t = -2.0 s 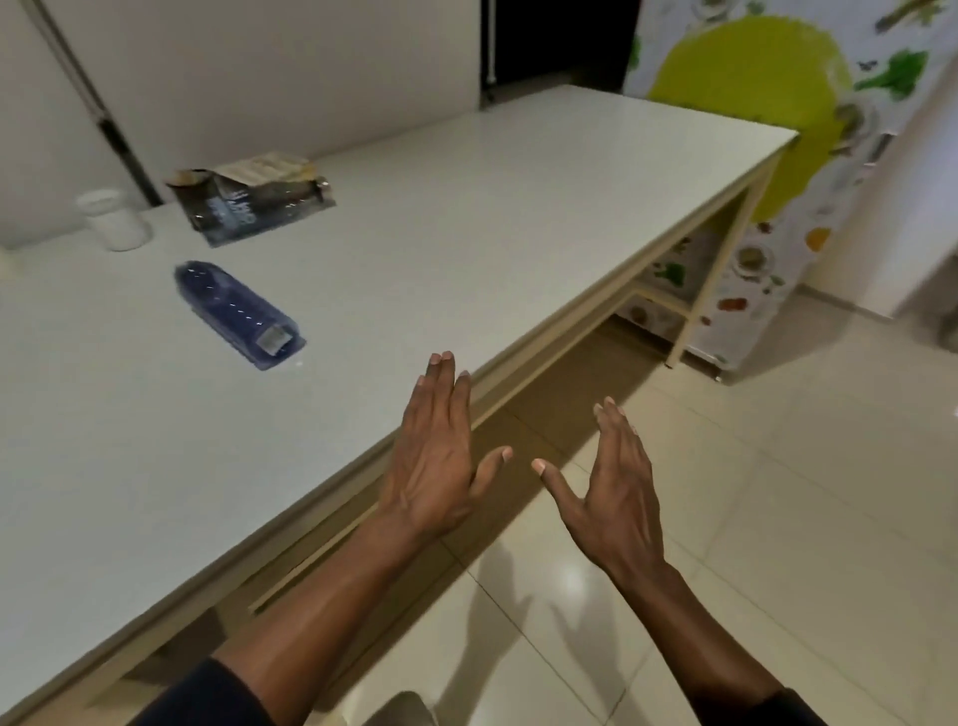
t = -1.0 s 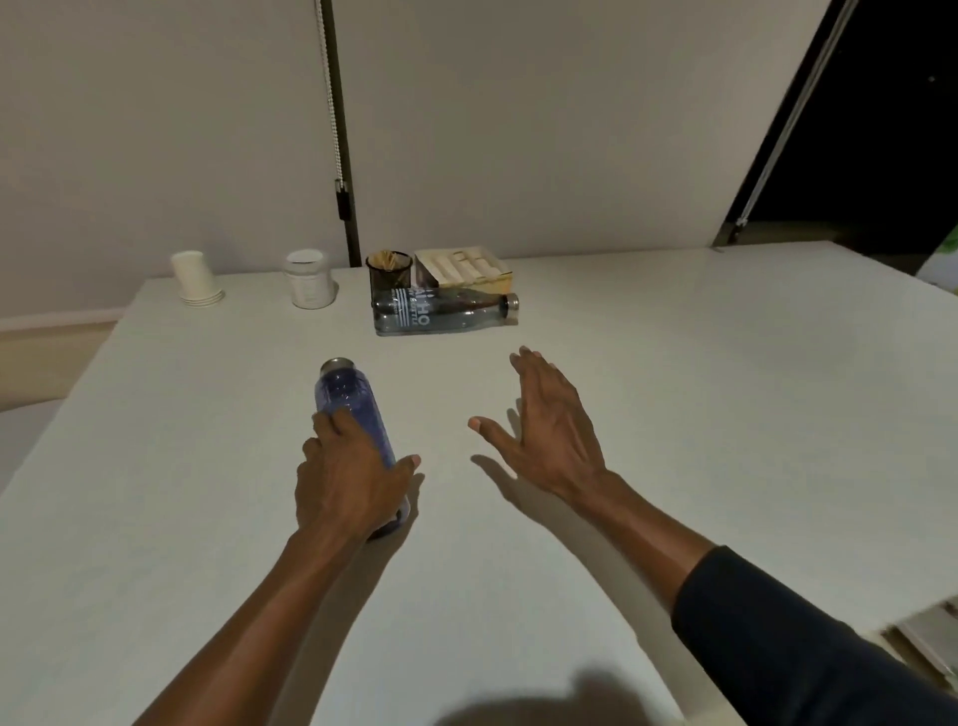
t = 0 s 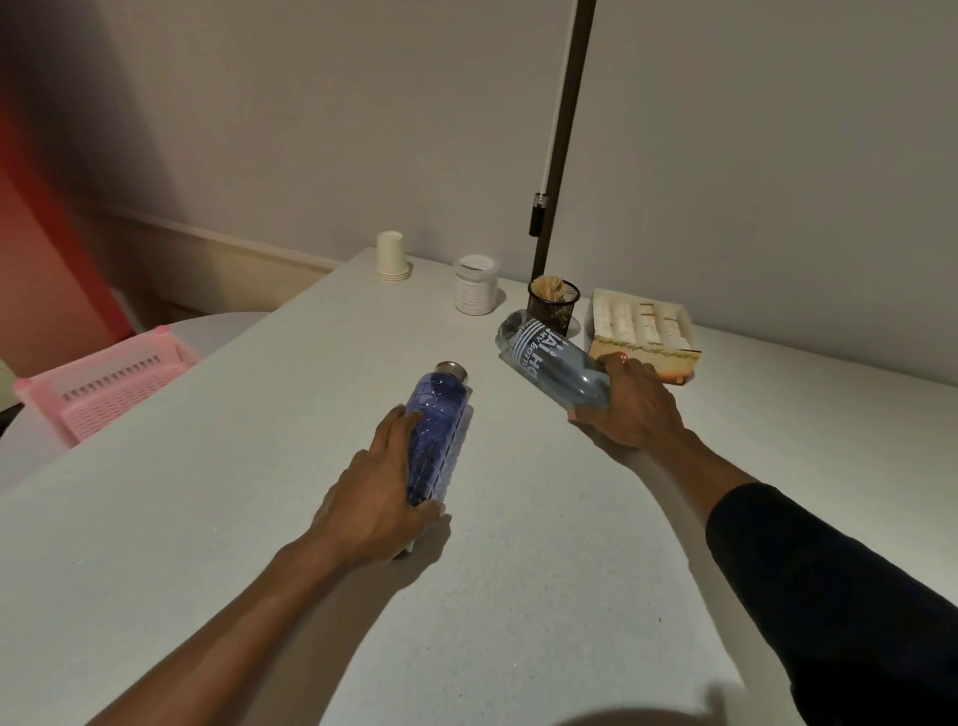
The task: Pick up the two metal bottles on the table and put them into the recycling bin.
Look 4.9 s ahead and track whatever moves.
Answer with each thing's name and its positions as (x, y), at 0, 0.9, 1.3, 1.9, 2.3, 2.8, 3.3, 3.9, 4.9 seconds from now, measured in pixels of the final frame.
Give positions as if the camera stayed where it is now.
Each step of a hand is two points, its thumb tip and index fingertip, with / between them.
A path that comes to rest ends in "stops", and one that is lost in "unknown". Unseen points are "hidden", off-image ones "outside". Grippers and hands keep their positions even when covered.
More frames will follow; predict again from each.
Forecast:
blue bottle with metal cap: (430, 446) (91, 552) outside outside outside outside outside outside outside
grey bottle with white lettering: (564, 371) (291, 467) outside outside outside outside outside outside outside
left hand: (448, 501)/(415, 406) (132, 629)/(18, 535) outside outside outside outside outside outside outside
right hand: (564, 414)/(597, 371) (241, 527)/(320, 456) outside outside outside outside outside outside outside

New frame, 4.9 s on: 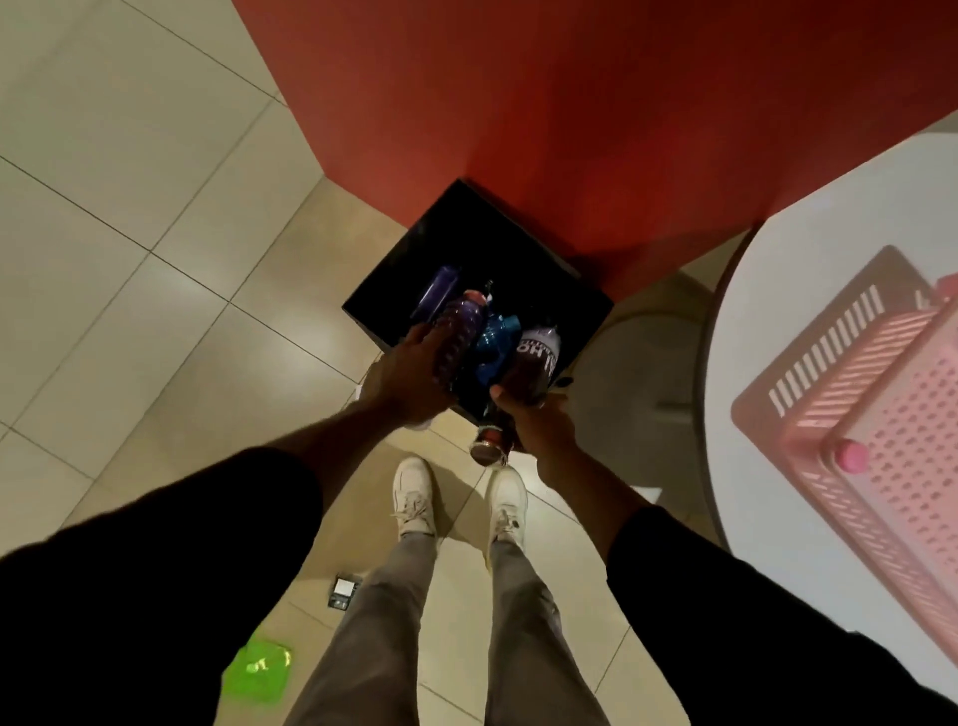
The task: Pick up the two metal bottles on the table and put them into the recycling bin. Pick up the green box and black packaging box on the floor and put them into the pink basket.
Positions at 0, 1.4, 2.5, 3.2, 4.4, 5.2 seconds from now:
blue bottle with metal cap: (457, 338) (484, 362) hidden hidden hidden hidden
left hand: (458, 399)/(451, 322) (444, 550)/(385, 474) outside outside outside (257, 698)/(250, 707)
right hand: (491, 385)/(523, 399) (527, 496)/(540, 427) outside outside outside/(306, 697) (358, 622)/(341, 591)

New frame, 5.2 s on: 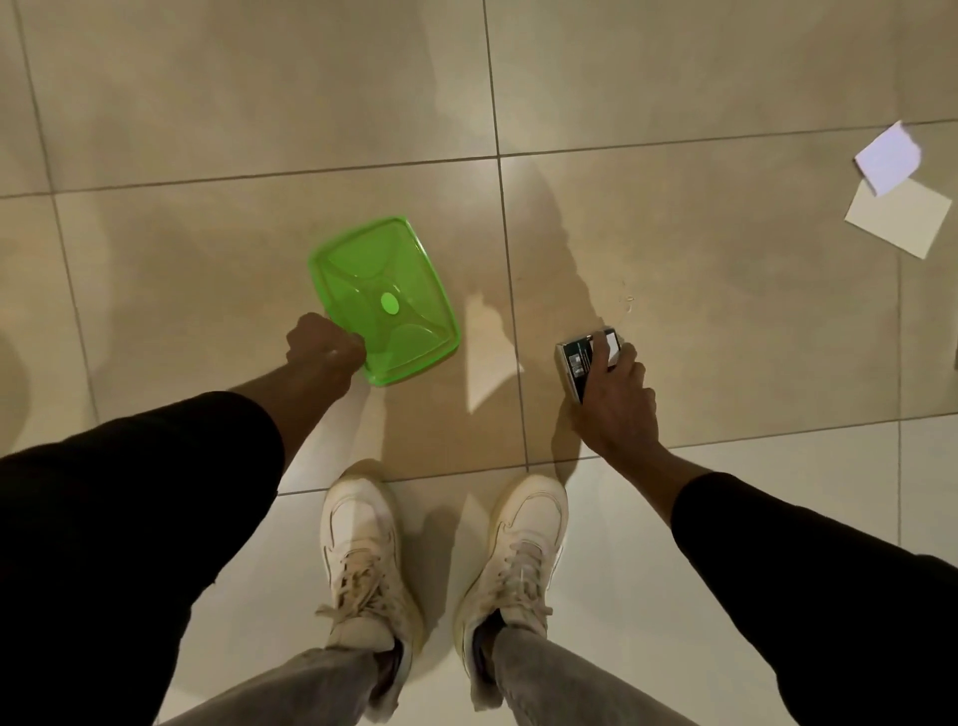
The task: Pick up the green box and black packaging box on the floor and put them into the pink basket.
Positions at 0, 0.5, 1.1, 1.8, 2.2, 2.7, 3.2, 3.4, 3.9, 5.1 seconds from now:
shallow green plastic box: (386, 301) (421, 344) hidden hidden hidden hidden hidden hidden hidden hidden
small black packaging box: (590, 364) (625, 386) hidden hidden hidden hidden hidden hidden hidden hidden
left hand: (357, 347)/(340, 347) (356, 377)/(337, 368) unknown
right hand: (579, 409)/(604, 347) (591, 439)/(665, 343) unknown

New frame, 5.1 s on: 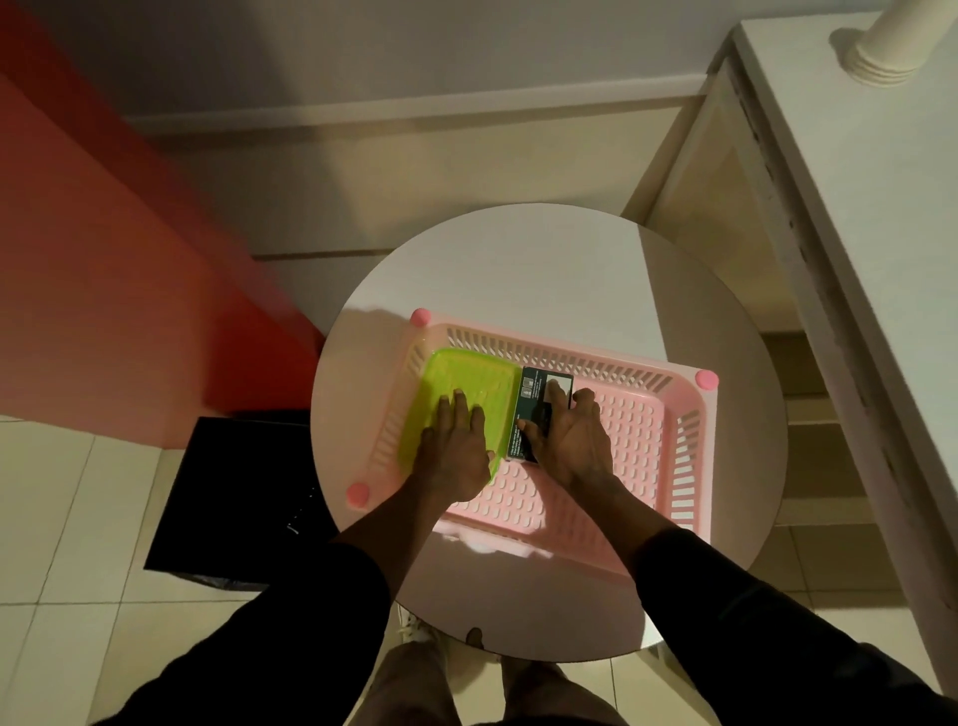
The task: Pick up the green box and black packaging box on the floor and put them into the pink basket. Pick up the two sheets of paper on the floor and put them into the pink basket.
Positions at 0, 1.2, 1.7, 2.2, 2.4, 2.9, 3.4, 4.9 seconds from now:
small white paper: (271, 610) (271, 610) (271, 610) (271, 610) (271, 610) (271, 610) (271, 610) (205, 690)
tan paper sheet: (299, 599) (299, 599) (299, 599) (299, 599) (299, 599) (299, 599) (299, 599) (239, 640)
left hand: (489, 453)/(473, 403) (255, 610)/(218, 548) outside/(161, 710) outside outside outside (216, 691)/(189, 673) (196, 704)/(197, 703)
right hand: (522, 423)/(550, 395) (250, 602)/(302, 511) outside/(258, 653) outside outside outside (249, 663)/(244, 631) (251, 640)/(260, 627)

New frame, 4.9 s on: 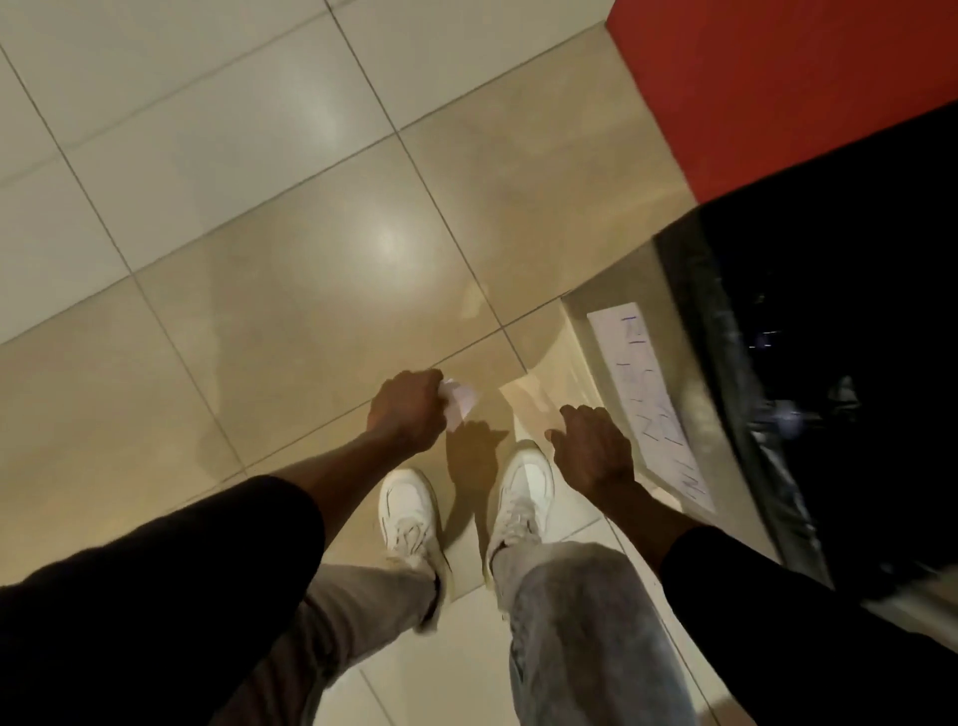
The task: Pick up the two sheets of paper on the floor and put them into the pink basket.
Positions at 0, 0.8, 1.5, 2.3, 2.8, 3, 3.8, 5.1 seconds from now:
tan paper sheet: (540, 404) outside hidden hidden hidden hidden hidden hidden

